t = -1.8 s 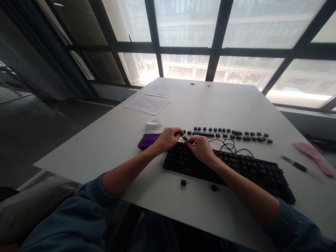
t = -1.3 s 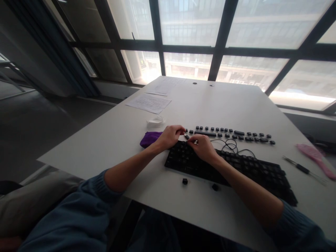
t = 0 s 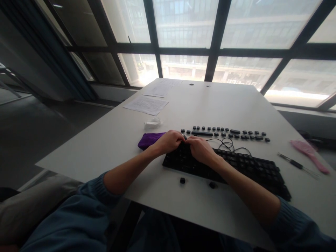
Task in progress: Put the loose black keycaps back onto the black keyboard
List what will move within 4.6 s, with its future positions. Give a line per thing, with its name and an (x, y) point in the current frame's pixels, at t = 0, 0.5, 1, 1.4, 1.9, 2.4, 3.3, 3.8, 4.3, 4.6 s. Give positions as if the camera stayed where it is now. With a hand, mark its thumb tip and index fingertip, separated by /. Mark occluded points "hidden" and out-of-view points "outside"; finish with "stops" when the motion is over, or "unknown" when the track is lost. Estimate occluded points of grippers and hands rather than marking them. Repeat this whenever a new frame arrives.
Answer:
left hand: (180, 140)/(187, 143) (182, 135)/(188, 137) (191, 141)/(194, 137) (195, 148)/(195, 141) (191, 142)/(193, 139) (185, 138)/(186, 136) (185, 138)/(186, 136) (186, 140)/(187, 138) (188, 156)/(191, 154) (187, 153)/(189, 151)
right hand: (193, 144)/(185, 147) (196, 171)/(191, 171) (196, 140)/(195, 141) (193, 141)/(193, 143) (196, 139)/(196, 142) (194, 153)/(187, 151) (187, 159)/(183, 156) (208, 140)/(201, 139) (216, 147)/(210, 147) (217, 147)/(211, 145)

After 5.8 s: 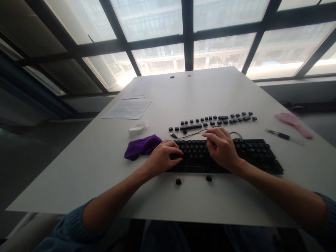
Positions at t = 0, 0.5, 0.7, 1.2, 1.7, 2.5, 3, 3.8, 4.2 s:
black keycap: (208, 178) (208, 178) (208, 178) (208, 178) (203, 175) (203, 155) (207, 148) stops
black keycap: (178, 182) (178, 182) (178, 182) (178, 182) (178, 182) (179, 182) (185, 157) (182, 149) (181, 149)
left hand: (182, 159)/(184, 156) (182, 158)/(184, 156) (182, 159)/(184, 155) (181, 157)/(181, 154) (181, 160)/(183, 152) (178, 187)/(180, 185) (185, 161)/(186, 156) (182, 153)/(182, 146) (181, 153)/(183, 148)
right hand: (209, 139)/(202, 137) (211, 136)/(204, 135) (216, 143)/(210, 143) (211, 181)/(208, 182) (203, 180)/(203, 175) (201, 161)/(204, 153) (206, 151)/(208, 146) (208, 149)/(208, 145) (208, 149)/(208, 145)

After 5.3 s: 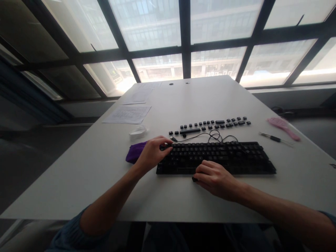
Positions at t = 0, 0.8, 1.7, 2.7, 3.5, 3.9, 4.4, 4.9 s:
black keycap: (171, 146) (177, 151) (184, 158) hidden hidden hidden hidden hidden
left hand: (172, 148)/(174, 145) (176, 153)/(179, 149) (181, 160)/(184, 158) (183, 160)/(185, 159) (184, 158)/(185, 161) (183, 159)/(184, 161) (172, 143)/(174, 143) (174, 156)/(173, 156)
right hand: (197, 182)/(196, 181) (185, 161)/(182, 160) (187, 160)/(187, 160) (186, 160)/(188, 165) (186, 160)/(188, 164) (187, 160)/(187, 164) (188, 160)/(187, 163) (191, 183)/(192, 181)

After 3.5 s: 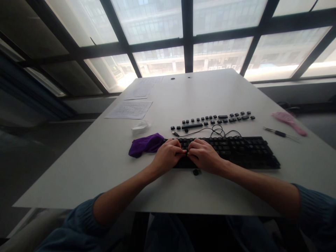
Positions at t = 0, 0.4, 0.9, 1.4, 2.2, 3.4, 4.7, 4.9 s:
black keycap: (186, 130) (186, 130) (186, 130) (186, 130) (185, 131) (180, 135) (178, 140) (178, 141)
left hand: (186, 152)/(186, 155) (185, 153)/(186, 155) (174, 137)/(175, 137) (175, 150)/(175, 150) (172, 137)/(172, 139) (177, 140)/(176, 132) (179, 144)/(178, 139) (176, 143)/(179, 139)
right hand: (188, 154)/(190, 158) (189, 154)/(188, 158) (190, 154)/(189, 157) (193, 176)/(194, 175) (187, 132)/(186, 134) (179, 132)/(180, 132) (179, 142)/(178, 141) (179, 142)/(178, 142)

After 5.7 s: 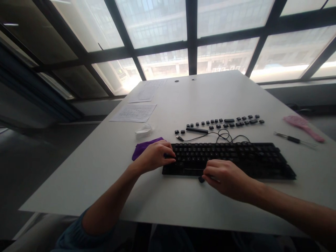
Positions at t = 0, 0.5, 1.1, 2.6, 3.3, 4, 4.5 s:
right hand: (204, 175)/(207, 181) (206, 180)/(203, 183) (217, 159)/(213, 159) (216, 161)/(213, 162) (214, 163)/(214, 162) (221, 155)/(219, 157) (220, 155)/(218, 157)

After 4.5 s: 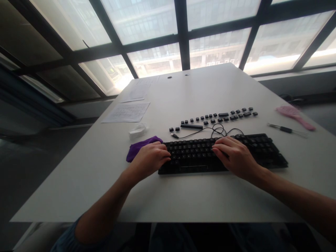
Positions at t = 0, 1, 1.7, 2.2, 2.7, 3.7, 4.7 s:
left hand: (170, 159)/(170, 159) (168, 160)/(172, 161) (175, 176)/(173, 150) (202, 166)/(203, 140) (247, 162)/(245, 141) (243, 155)/(242, 140) (245, 147)/(243, 144)
right hand: (215, 150)/(213, 153) (213, 152)/(213, 155) (203, 171)/(201, 151) (253, 148)/(246, 142) (259, 143)/(255, 143) (250, 148)/(246, 148) (250, 146)/(247, 144)

